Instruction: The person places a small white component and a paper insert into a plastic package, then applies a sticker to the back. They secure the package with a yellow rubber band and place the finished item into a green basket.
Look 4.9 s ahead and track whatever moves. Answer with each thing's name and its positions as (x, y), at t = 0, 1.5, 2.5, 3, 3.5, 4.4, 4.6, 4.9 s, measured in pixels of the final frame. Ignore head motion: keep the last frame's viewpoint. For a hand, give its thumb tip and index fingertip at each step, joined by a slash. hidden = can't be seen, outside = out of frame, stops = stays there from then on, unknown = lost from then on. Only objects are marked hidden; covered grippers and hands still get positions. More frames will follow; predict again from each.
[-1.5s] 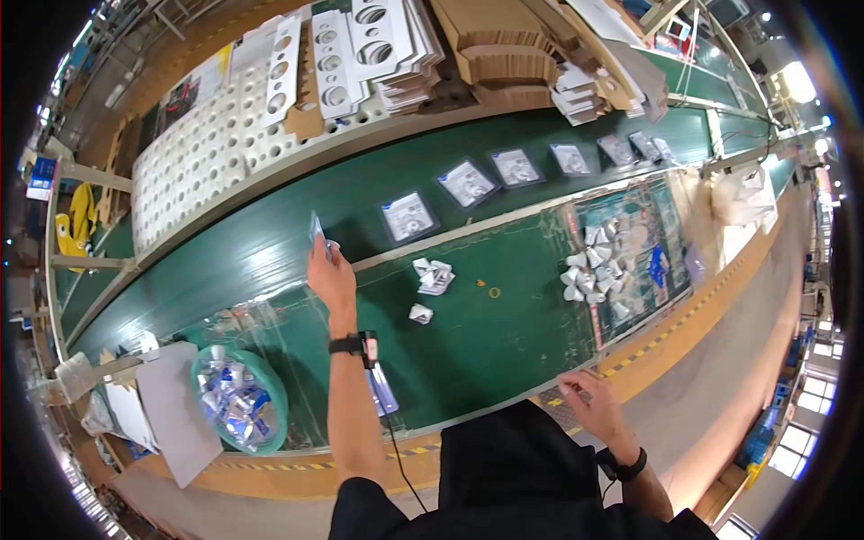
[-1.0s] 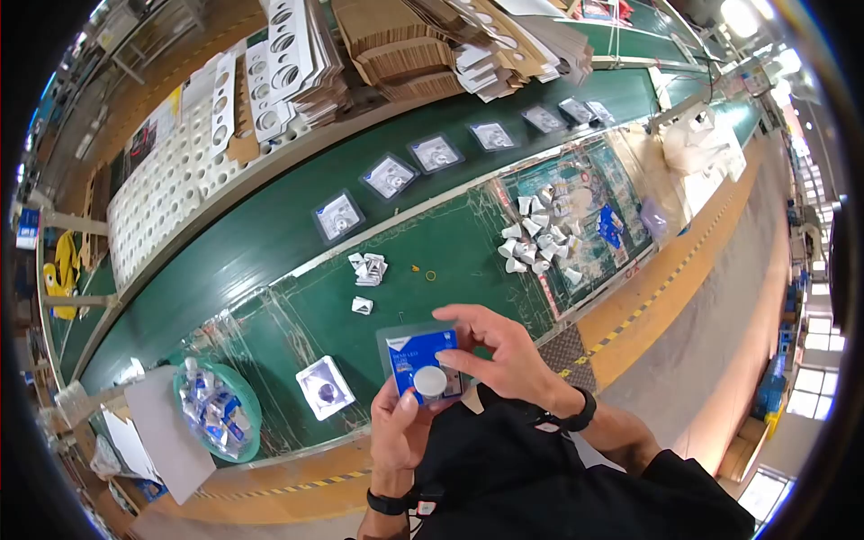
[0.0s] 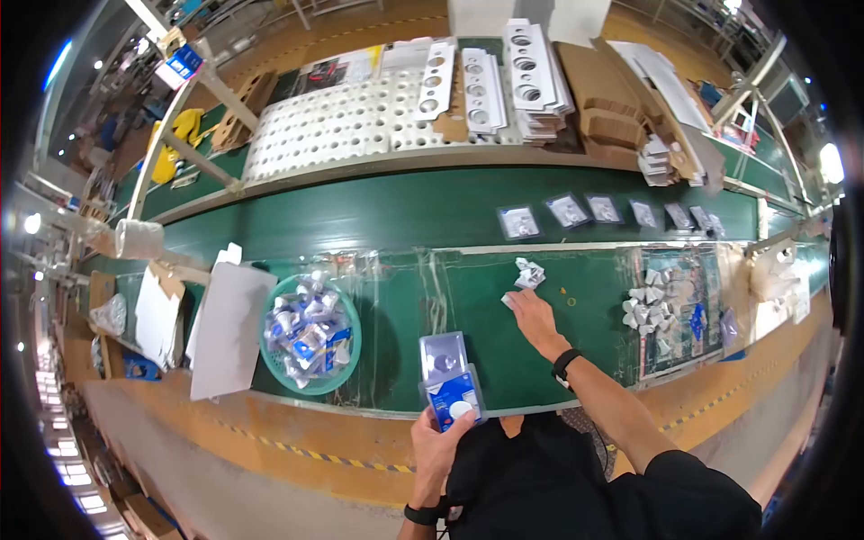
blue-carded blister package: (454, 400) (569, 404) (536, 385) (521, 378) (551, 395) (587, 411) (584, 409) (571, 407)
folded white paper insert: (510, 300) hidden hidden hidden (604, 338) (594, 408) (587, 410) (569, 408)
left hand: (471, 412)/(457, 400) (574, 438)/(566, 394) (551, 404)/(531, 384) (539, 396)/(522, 373) (567, 418)/(551, 389) (596, 440)/(584, 407) (589, 440)/(579, 408) (571, 432)/(560, 406)
right hand: (509, 305)/(509, 295) (586, 389)/(581, 385) (573, 363)/(569, 355) (564, 355)/(559, 347) (614, 351)/(609, 334) (610, 409)/(607, 399) (606, 409)/(602, 399) (597, 406)/(586, 397)

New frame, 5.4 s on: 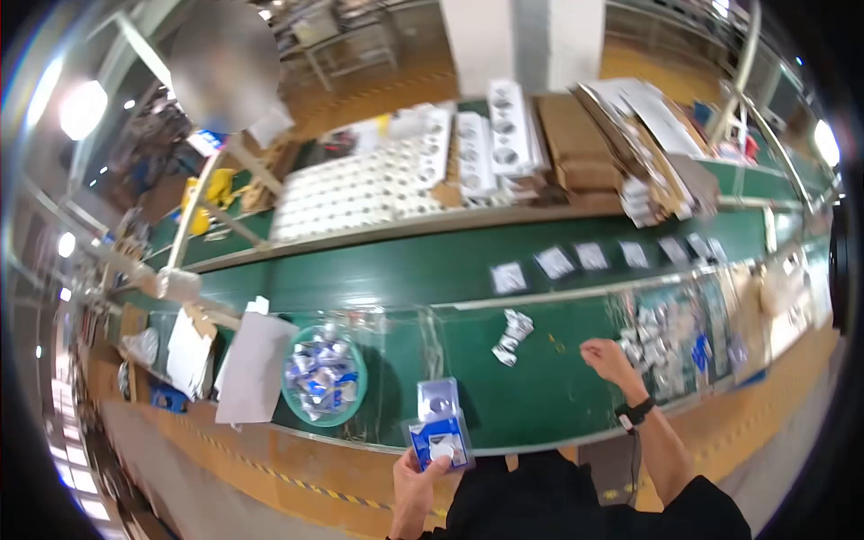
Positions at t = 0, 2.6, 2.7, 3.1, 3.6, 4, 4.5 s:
blue-carded blister package: (440, 443) hidden hidden (640, 487) (651, 484) (529, 475) (513, 431)
folded white paper insert: (441, 441) hidden hidden (641, 490) (652, 484) (531, 475) (516, 434)
black-handled scissors: hidden hidden hidden (771, 356) (757, 345) stops

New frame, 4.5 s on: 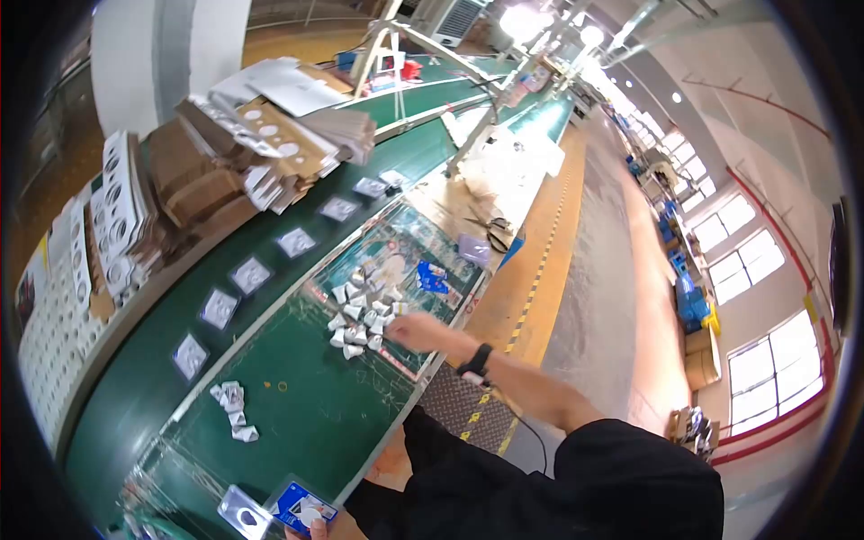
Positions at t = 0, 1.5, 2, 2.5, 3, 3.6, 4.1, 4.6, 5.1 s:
blue-carded blister package: (304, 510) (498, 305) (500, 288) (499, 288) (427, 409) (311, 510) (320, 524) (315, 512) (320, 491)
folded white paper insert: (309, 510) (500, 304) (502, 287) (500, 286) (431, 406) (316, 508) (323, 522) (320, 511) (328, 490)
white plastic bag: (489, 169) (491, 198) (491, 200) (500, 190) stops
bunch of yellow rubber bands: hidden hidden hidden (521, 150) (337, 381) (277, 409) (280, 409) (292, 397) (292, 397)
yellow rubber band: hidden hidden hidden hidden hidden hidden hidden (282, 405) (280, 436)
left hand: (319, 518)/(304, 509) (515, 306)/(491, 311) (517, 289)/(492, 292) (514, 286)/(492, 290) (449, 403)/(427, 411) (330, 516)/(315, 512) (338, 526)/(322, 523) (336, 516)/(317, 511) (347, 496)/(328, 490)
right hand: (395, 335)/(393, 333) (485, 185)/(482, 182) (496, 179)/(494, 178) (531, 144)/(527, 146) (336, 366)/(335, 368) (289, 405)/(288, 402) (278, 399)/(280, 396) (284, 403)/(288, 400) (290, 430)/(276, 414)

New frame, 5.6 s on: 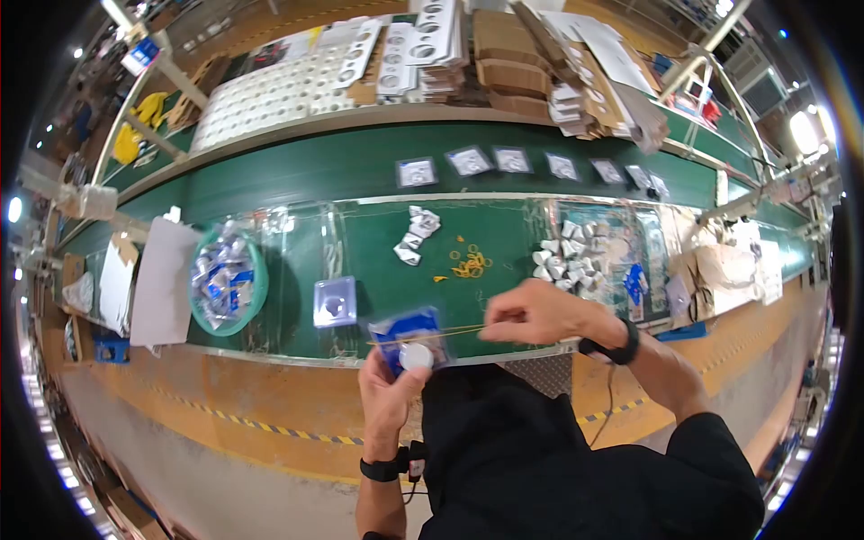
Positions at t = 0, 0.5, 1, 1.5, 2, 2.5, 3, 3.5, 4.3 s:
blue-carded blister package: (409, 343) (498, 386) (410, 356) (295, 339) (190, 309) (188, 304) hidden hidden hidden
blue-carded blister package: (416, 173) (416, 173) (416, 173) (416, 173) (416, 173) (416, 173) (416, 173) (419, 167) (372, 310)
folded white paper insert: (436, 337) (426, 346) (416, 356) hidden hidden hidden hidden hidden hidden
yellow rubber band: (439, 333) (518, 341) (411, 350) (293, 334) hidden hidden hidden hidden hidden
left hand: (432, 367)/(416, 339) (504, 412)/(488, 384) (426, 385)/(409, 348) (289, 346)/(281, 333) (173, 307)/(188, 306) (179, 291)/(185, 309) (369, 271)/(367, 274) (430, 184)/(427, 164) (371, 320)/(373, 312)
right hand: (490, 341)/(509, 334) (505, 306)/(508, 322) (485, 331)/(471, 313) (344, 345)/(343, 340) (331, 307)/(334, 304) (428, 271)/(433, 271) (457, 286)/(460, 283) (553, 309)/(553, 305) (384, 301)/(390, 298)

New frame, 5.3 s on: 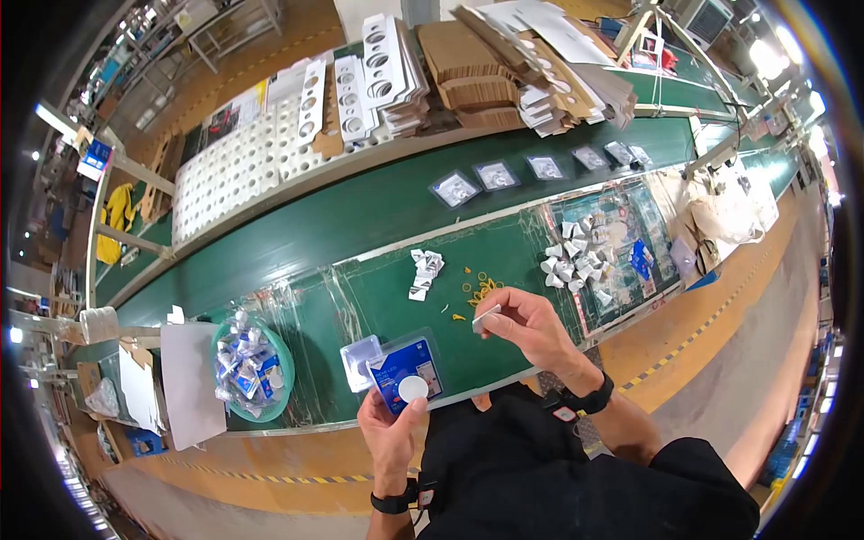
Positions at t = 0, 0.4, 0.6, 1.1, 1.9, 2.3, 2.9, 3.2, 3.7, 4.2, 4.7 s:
blue-carded blister package: (406, 374) (436, 384) (436, 390) (419, 375) (447, 389) (457, 388) (393, 388) (393, 387) (456, 415) (525, 432) (513, 429)
folded white paper insert: (486, 319) (516, 314) (518, 302) (500, 337) (462, 377) (460, 387) (397, 391) (398, 391) (458, 417) hidden hidden
yellow rubber band: hidden hidden hidden hidden hidden hidden hidden (445, 316) (482, 333) (535, 356) (604, 383)
left hand: (420, 400)/(398, 376) (461, 420)/(429, 383) (462, 424)/(430, 390) (445, 407)/(417, 375) (455, 429)/(444, 386) (451, 422)/(449, 386) (398, 405)/(385, 388) (396, 409)/(391, 388) (447, 448)/(450, 410) (517, 462)/(521, 430) (503, 464)/(508, 414)
right hand: (484, 319)/(473, 309) (524, 323)/(512, 297) (530, 319)/(507, 312) (497, 347)/(481, 328) (477, 381)/(465, 369) (478, 383)/(462, 372) (469, 324)/(472, 320) (447, 325)/(452, 326) (479, 401)/(473, 395) (555, 422)/(554, 414) (619, 366)/(613, 377)

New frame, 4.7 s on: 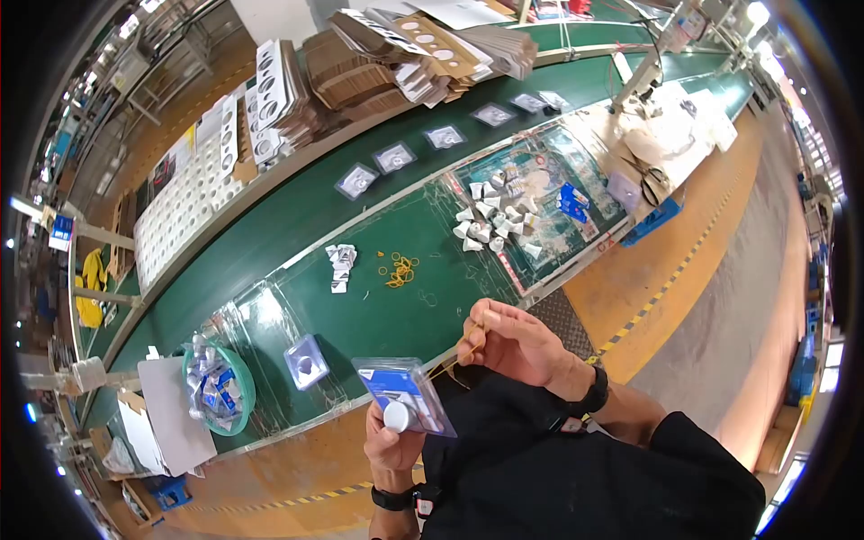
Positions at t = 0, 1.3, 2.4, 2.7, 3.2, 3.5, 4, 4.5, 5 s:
blue-carded blister package: (404, 398) (411, 403) (274, 402) (187, 396) (191, 373) hidden hidden hidden hidden
yellow rubber band: (475, 333) (459, 345) (271, 397) (184, 392) hidden hidden hidden hidden hidden
left hand: (386, 434)/(395, 383) (418, 430)/(402, 397) (277, 414)/(272, 401) (185, 399)/(183, 394) (176, 351)/(187, 365) (184, 356)/(186, 361) (212, 367)/(210, 367) (366, 378)/(356, 373) (425, 323)/(414, 314)
right hand: (490, 312)/(486, 325) (494, 281)/(494, 302) (272, 389)/(281, 396) (243, 405)/(254, 409) (289, 366)/(295, 368) (338, 350)/(343, 351) (361, 277)/(362, 274) (408, 300)/(409, 298) (600, 225)/(600, 227)

